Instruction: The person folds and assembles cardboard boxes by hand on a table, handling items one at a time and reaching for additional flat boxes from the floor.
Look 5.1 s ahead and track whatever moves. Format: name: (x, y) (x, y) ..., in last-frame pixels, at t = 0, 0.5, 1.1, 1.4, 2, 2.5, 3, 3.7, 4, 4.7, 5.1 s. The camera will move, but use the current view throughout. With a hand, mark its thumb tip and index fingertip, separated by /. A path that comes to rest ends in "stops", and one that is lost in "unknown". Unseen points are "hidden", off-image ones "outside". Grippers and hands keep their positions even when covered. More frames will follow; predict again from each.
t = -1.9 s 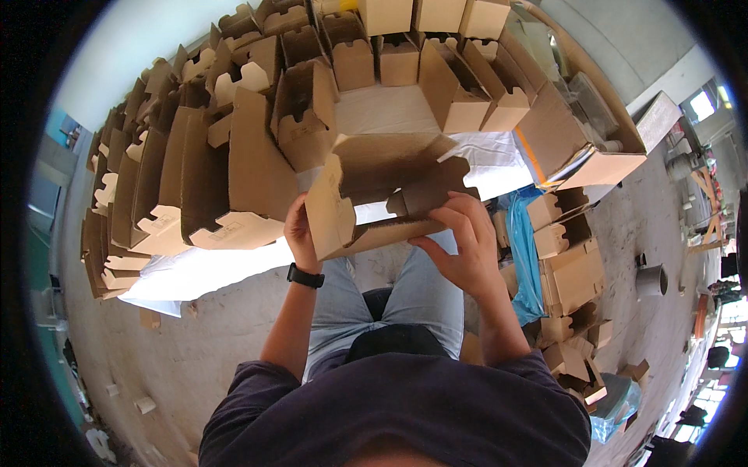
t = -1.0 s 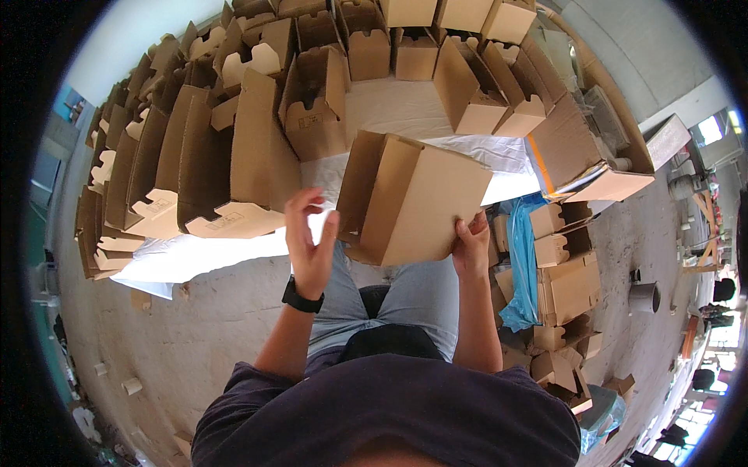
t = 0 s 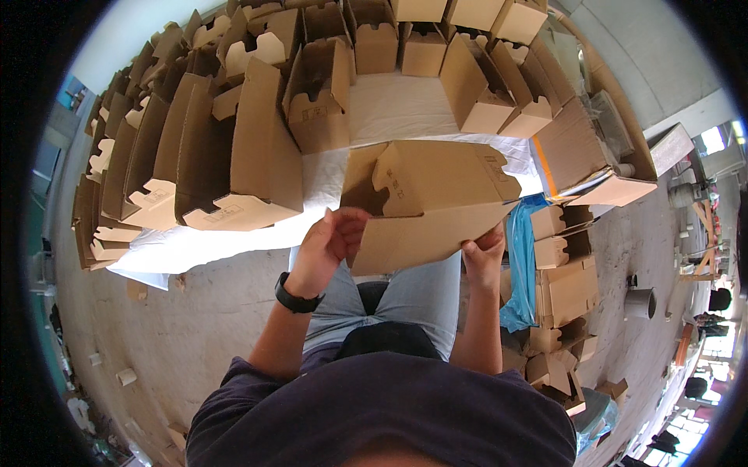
brown cardboard box with date stamp: (425, 204) (413, 205) (402, 199) (400, 200) (375, 188) (373, 187) (383, 186) (408, 183) (417, 177) stops
left hand: (333, 215)/(367, 216) (316, 200)/(345, 191) (333, 203)/(330, 188) (359, 221)/(334, 175) (342, 210)/(299, 171) (333, 205)/(284, 173) (352, 212)/(310, 176) (346, 261)/(344, 257) (346, 247)/(343, 239) (407, 198)/(398, 164) (407, 200)/(397, 166)
right hand: (465, 243)/(480, 208) (451, 248)/(471, 223) (448, 242)/(468, 225) (442, 242)/(460, 222) (465, 225)/(489, 207) (448, 237)/(436, 219) (446, 239)/(447, 226) (470, 187)/(475, 175) (472, 172)/(478, 163) (428, 174)/(433, 152) (426, 175)/(431, 156)

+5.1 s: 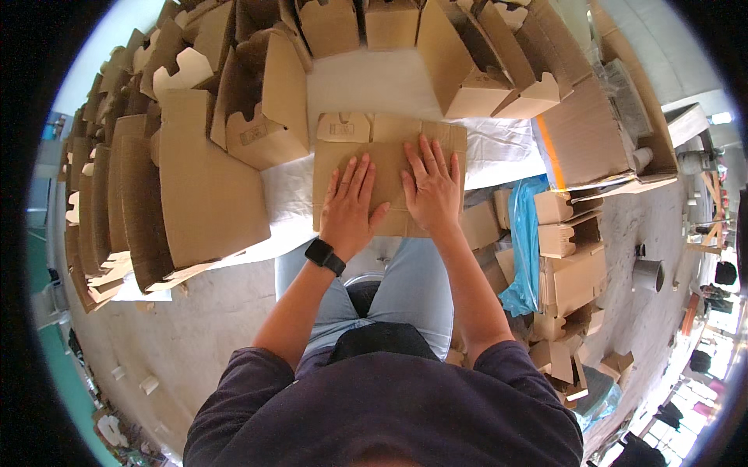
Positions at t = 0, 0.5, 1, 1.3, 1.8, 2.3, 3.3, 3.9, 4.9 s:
brown cardboard box with date stamp: (389, 175) (389, 179) (387, 176) (386, 196) (376, 233) (392, 285) (386, 231) (386, 247) (391, 255)
left hand: (386, 203)/(371, 164) (362, 196)/(353, 163) (319, 223)/(303, 200) (327, 233)/(320, 211) (339, 251)/(328, 233) (329, 285)/(332, 276) (325, 265)/(323, 245) (334, 269)/(327, 245) (339, 270)/(340, 252)
right hand: (407, 171)/(412, 147) (480, 183)/(490, 168) (467, 200)/(459, 193) (459, 211)/(462, 198) (455, 240)/(460, 226) (500, 241)/(474, 221) (468, 251)/(471, 240) stops

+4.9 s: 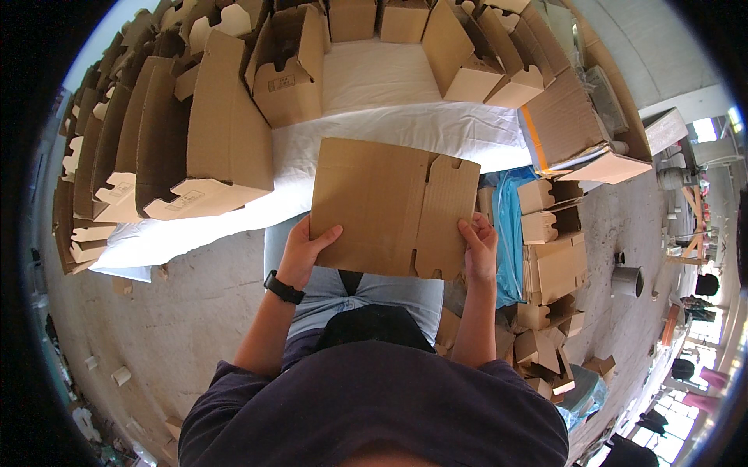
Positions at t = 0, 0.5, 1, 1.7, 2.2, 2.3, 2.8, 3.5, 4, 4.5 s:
brown cardboard box with date stamp: (393, 209) (409, 224) (417, 220) (418, 210) (462, 238) (476, 237) (574, 285) (557, 269) stops
left hand: (338, 228)/(338, 214) (295, 200)/(332, 199) (336, 249)/(349, 219) (335, 241)/(343, 211) (349, 236)/(355, 222) (357, 236)/(364, 222) (379, 242)/(386, 231) (386, 250)/(393, 240) (383, 247)/(389, 237) (385, 247)/(387, 237)
right hand: (463, 222)/(460, 214) (488, 239)/(488, 232) (511, 230)/(508, 214) (473, 240)/(475, 221) (481, 269)/(486, 249) (498, 280)/(502, 263) (544, 293)/(546, 295) (527, 273)/(523, 272) (541, 259)/(562, 257) (534, 259)/(553, 256)

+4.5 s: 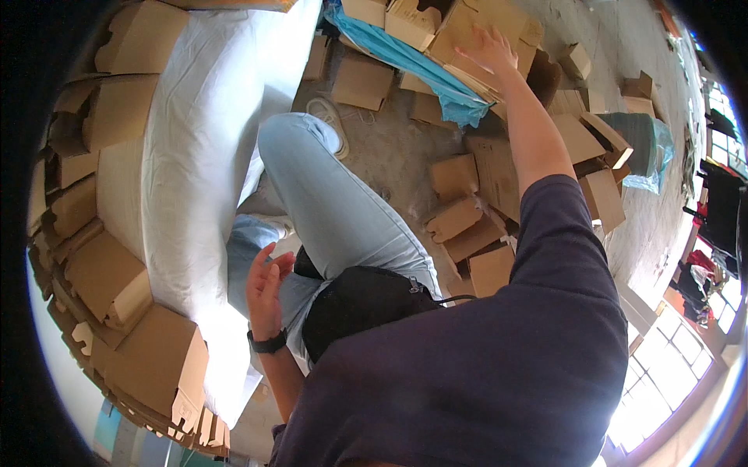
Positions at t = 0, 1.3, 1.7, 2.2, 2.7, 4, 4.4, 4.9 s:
brown cardboard box with notched tabs: (453, 218) (445, 217) (429, 224) (438, 205) (284, 176) (183, 311) (199, 306) (195, 273)
left hand: (273, 265)/(272, 245) (198, 267)/(154, 268) unknown
right hand: (457, 50)/(476, 26) (458, 215)/(470, 203) (446, 214)/(457, 212) (460, 226)/(460, 223) (406, 205)/(390, 200) (207, 275)/(176, 269) (210, 266)/(176, 237) (220, 219)/(201, 177)

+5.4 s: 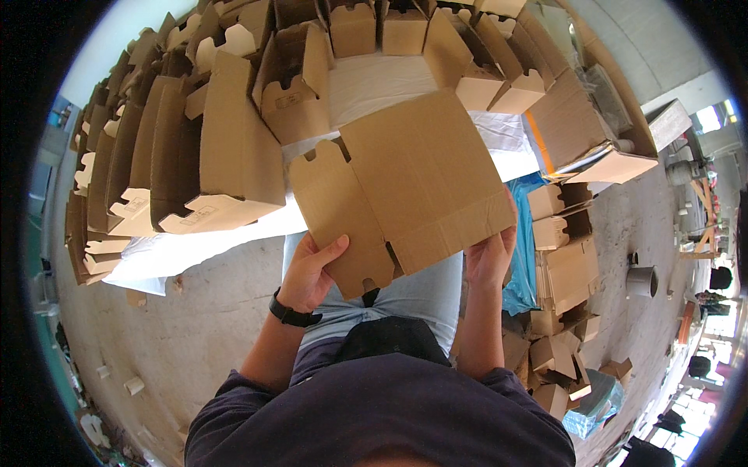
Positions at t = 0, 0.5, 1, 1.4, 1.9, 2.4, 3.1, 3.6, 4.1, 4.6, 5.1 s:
brown cardboard box with notched tabs: (403, 193) (397, 181) (407, 196) (405, 202) (395, 166) (384, 183) (316, 181) (396, 191) (382, 194) (385, 204) (393, 205)
left hand: (342, 238)/(344, 218) (345, 248)/(341, 220) (353, 256)/(346, 207) (329, 219)/(336, 196) (356, 227)/(336, 182) (328, 195)/(345, 190) (324, 200)/(391, 213) (320, 208)/(350, 197) (341, 234)/(330, 199) (342, 251)/(341, 222) (342, 242)/(337, 217)
right hand: (488, 212)/(500, 190) (481, 221)/(491, 203) (471, 237)/(476, 226) (463, 244)/(470, 219) (444, 241)/(462, 208) (446, 255)/(468, 201) (474, 235)/(484, 202) (485, 236)/(485, 203) (474, 240)/(471, 199) (441, 244)/(483, 193) (440, 242)/(481, 197)

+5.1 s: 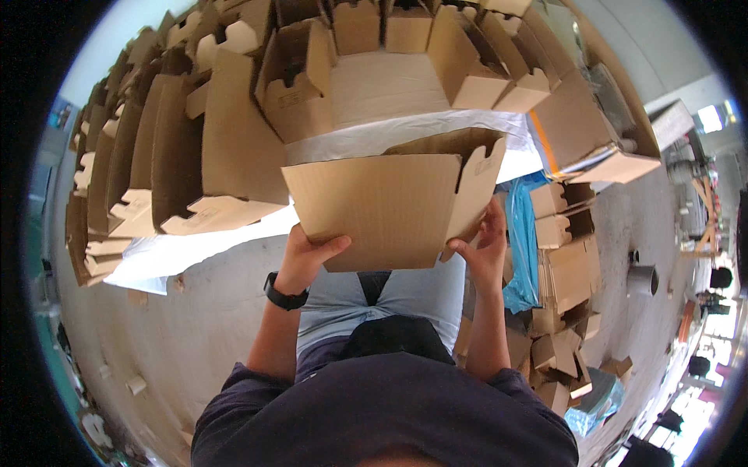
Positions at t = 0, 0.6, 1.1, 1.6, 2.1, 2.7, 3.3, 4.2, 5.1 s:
brown cardboard box with notched tabs: (397, 204) (408, 217) (411, 209) (404, 207) (383, 242) (378, 226) (380, 214) (580, 278) (577, 269)
left hand: (346, 242)/(341, 217) (344, 245)/(334, 209) (354, 237)/(346, 215) (349, 235)/(340, 211) (373, 269)/(363, 213) (340, 246)/(372, 227) (320, 227)/(363, 218) (342, 213)/(383, 211) (360, 227)/(387, 218)
right hand: (444, 242)/(484, 196) (460, 257)/(474, 224) (464, 236)/(471, 218) (467, 236)/(469, 215) (430, 316)/(417, 237) (380, 289)/(393, 230) (419, 268)/(424, 249) (576, 306)/(580, 313) (564, 292)/(576, 289)

